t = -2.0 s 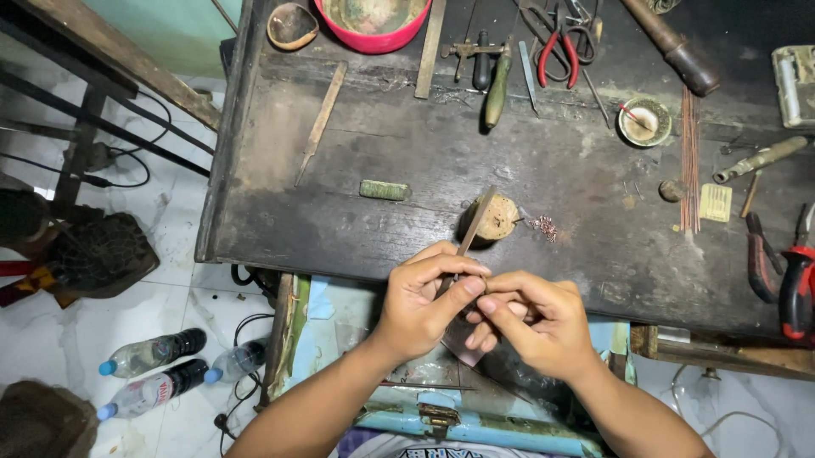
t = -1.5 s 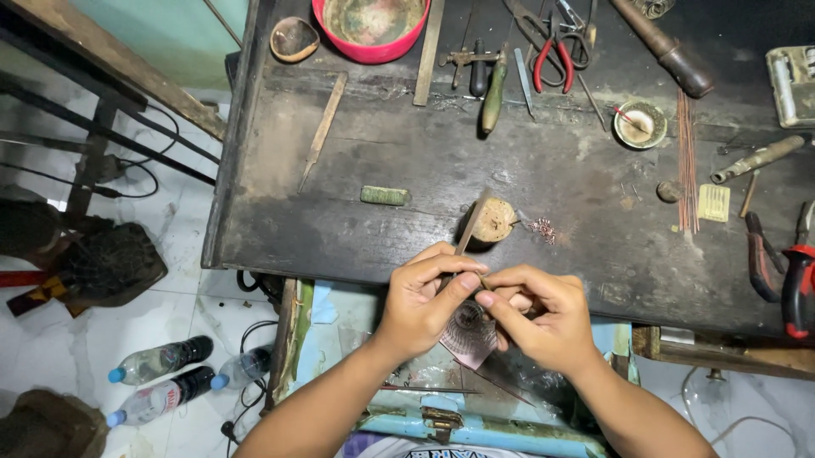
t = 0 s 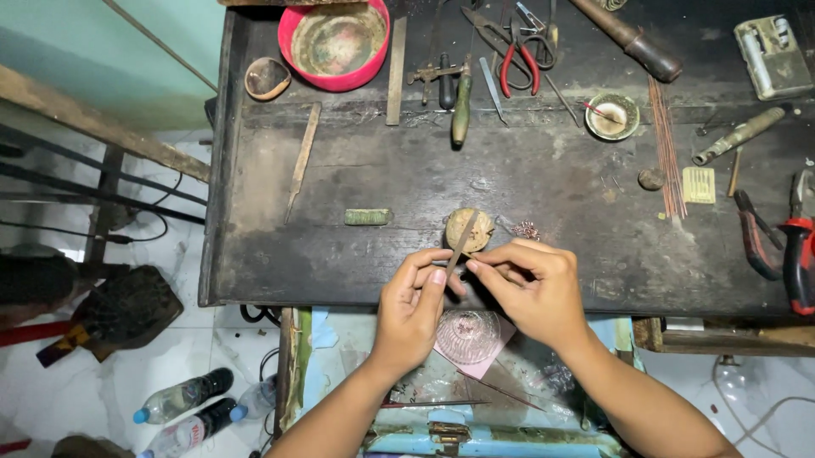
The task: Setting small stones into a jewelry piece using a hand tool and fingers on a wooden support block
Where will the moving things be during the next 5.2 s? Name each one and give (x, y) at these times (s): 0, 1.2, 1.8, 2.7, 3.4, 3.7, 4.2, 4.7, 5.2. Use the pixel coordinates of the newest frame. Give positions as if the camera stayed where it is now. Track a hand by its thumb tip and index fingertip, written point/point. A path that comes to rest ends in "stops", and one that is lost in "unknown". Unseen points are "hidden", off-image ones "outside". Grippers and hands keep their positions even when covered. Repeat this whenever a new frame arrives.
slim flat metal hand file: (456, 254) (457, 240) (445, 244) (471, 270) (467, 267) (466, 267) (464, 263) (451, 253) (446, 255)
tiny copper jewelry piece: (466, 256) (468, 254) (463, 279) hidden hidden hidden hidden hidden hidden
tiny copper jewelry piece: hidden hidden hidden hidden hidden hidden (542, 231) (511, 265) (466, 288)
left hand: (439, 272)/(452, 254) (448, 264)/(456, 248) (453, 279)/(461, 269) (469, 307)/(472, 292) (465, 304)/(469, 290) (464, 305)/(468, 291) (464, 302)/(467, 289) (463, 291)/(461, 274) (456, 290)/(457, 281)
right hand: (475, 262)/(472, 259) (480, 258)/(473, 258) (469, 274)/(461, 288) (554, 230)/(548, 223) (552, 233)/(545, 227) (552, 234)/(546, 229) (552, 232)/(547, 230) (517, 266)/(512, 262) (479, 292)/(471, 286)

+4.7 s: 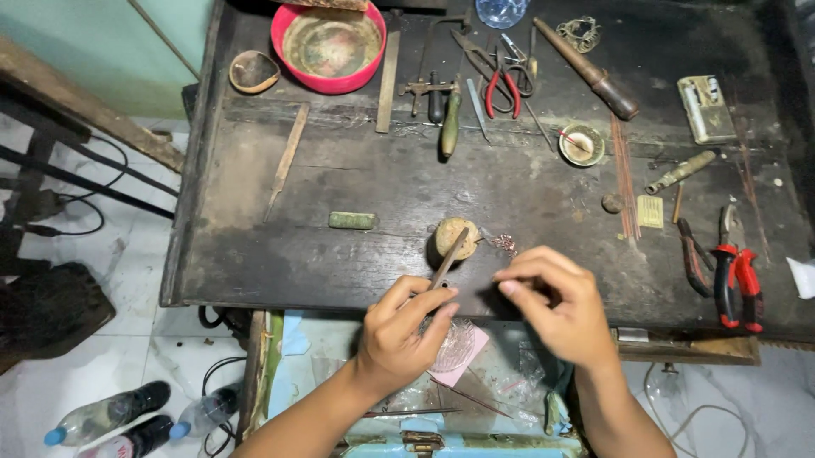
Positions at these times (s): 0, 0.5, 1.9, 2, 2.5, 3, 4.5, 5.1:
slim flat metal hand file: (443, 268) (438, 270) (430, 265) (423, 263) (445, 269) (447, 270) (454, 261) (443, 282)
tiny copper jewelry piece: (497, 282) (456, 304) (451, 291) (455, 289) (459, 261) (464, 262) stops
left hand: (452, 306)/(452, 289) (447, 305)/(448, 297) (439, 293)/(449, 283) (434, 289)/(443, 267) (430, 290)/(444, 267) (428, 291)/(443, 270) (438, 289)/(451, 266) (426, 309)/(438, 283)
right hand: (503, 284)/(498, 280) (467, 308)/(459, 302) (458, 300)/(457, 294) (462, 294)/(459, 289) (471, 267)/(465, 261) (477, 267)/(467, 258) (477, 267)/(476, 266) (474, 265)/(477, 269)

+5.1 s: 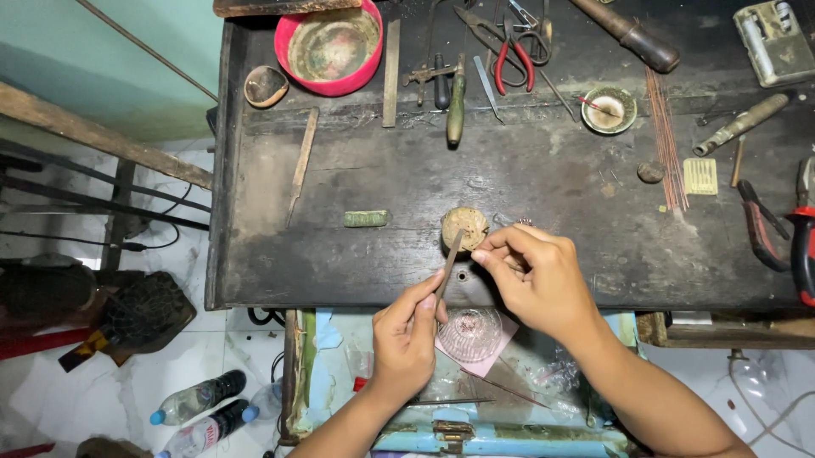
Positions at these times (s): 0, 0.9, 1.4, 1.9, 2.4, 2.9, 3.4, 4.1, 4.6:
slim flat metal hand file: (447, 272) (444, 278) (454, 254) (438, 280) (448, 268) (444, 272) (439, 272) (456, 242) (443, 235)
left hand: (431, 300)/(442, 273) (428, 308)/(441, 282) (440, 273)/(454, 248) (423, 307)/(436, 281) (433, 291)/(445, 266) (430, 297)/(440, 272) (426, 299)/(433, 273) (447, 269)/(460, 245) (453, 266)/(458, 243)

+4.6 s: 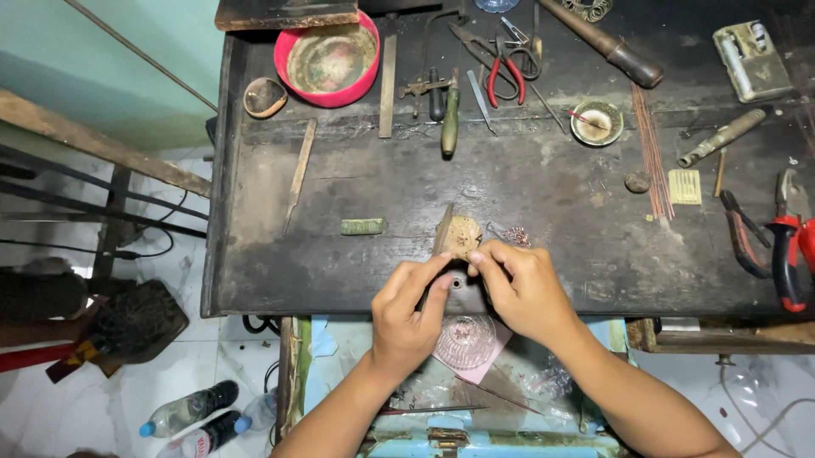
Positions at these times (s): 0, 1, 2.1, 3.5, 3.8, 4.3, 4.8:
slim flat metal hand file: (438, 246) (460, 289) (423, 273) (420, 269) (414, 265) (436, 297) (441, 286)
tiny copper jewelry piece: hidden (529, 237) (473, 285) (450, 294) (455, 272) (457, 261) (458, 262)
left hand: (448, 276)/(452, 254) (458, 329)/(465, 310) (449, 305)/(441, 287) (438, 293)/(446, 290) (425, 286)/(428, 256) (420, 318)/(434, 291) (426, 315)/(437, 286)
right hand: (475, 255)/(472, 273) (537, 237)/(534, 235) (482, 284)/(476, 282) (461, 296)/(461, 294) (465, 275)/(460, 270) (469, 266)/(462, 257) (469, 268)/(460, 260)

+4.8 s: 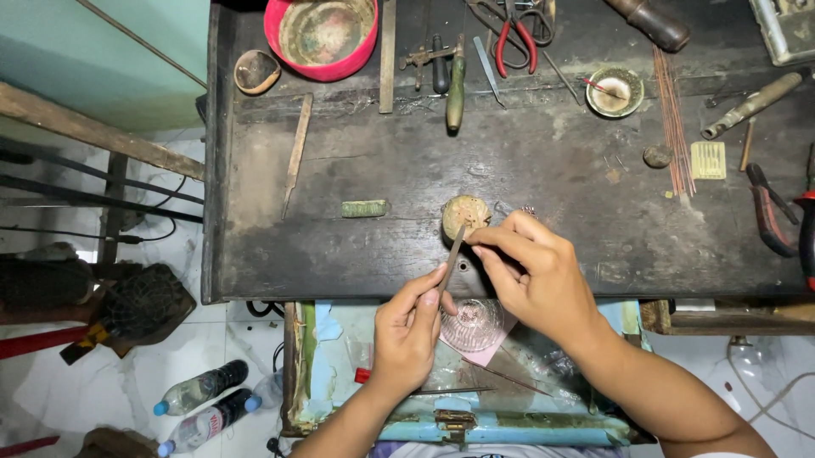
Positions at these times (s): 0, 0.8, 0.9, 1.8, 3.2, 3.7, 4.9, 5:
slim flat metal hand file: (448, 267) (457, 242) (456, 243) (453, 241) (458, 248) (458, 251) (452, 259) (452, 262)
left hand: (434, 297)/(444, 267) (441, 269)/(457, 242) (442, 263)/(459, 238) (437, 258)/(456, 232) (441, 273)/(460, 247) (445, 276)/(456, 247) (439, 285)/(450, 256) (438, 288)/(449, 259)
right hand: (479, 248)/(469, 239) (479, 246)/(468, 240) (479, 243)/(469, 238) (476, 245)/(478, 242) (487, 244)/(485, 247) (485, 243)/(487, 250) (486, 243)/(486, 260) (485, 242)/(489, 261)

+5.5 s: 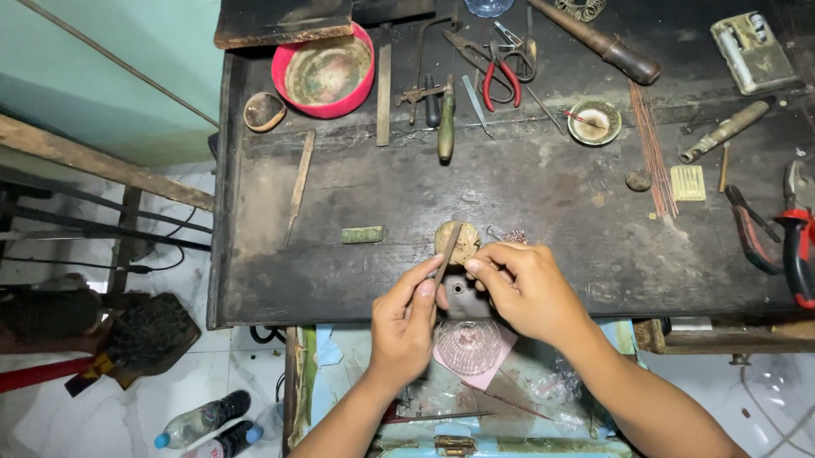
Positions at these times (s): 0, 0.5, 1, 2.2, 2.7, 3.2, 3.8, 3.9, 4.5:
slim flat metal hand file: (443, 265) (445, 273) (439, 276) (440, 265) (444, 262) (457, 262) (440, 250) (436, 264) (471, 303)
tiny copper jewelry piece: (463, 263) (462, 262) (464, 261) (461, 266) (462, 265) (464, 264) (464, 267) (457, 294) hidden
left hand: (431, 286)/(441, 258) (431, 297)/(443, 269) (427, 301)/(437, 271) (427, 287)/(438, 261) (438, 291)/(442, 264) (449, 291)/(455, 262) (442, 277)/(447, 249) (445, 295)/(448, 284) (469, 341)/(476, 327)
right hand: (470, 262)/(476, 282) (471, 262)/(482, 285) (472, 260)/(475, 281) (466, 270)/(476, 292) (469, 268)/(475, 293) (468, 266)/(468, 289) (470, 267)/(469, 291) (466, 293)/(466, 313) (546, 233)/(541, 224)

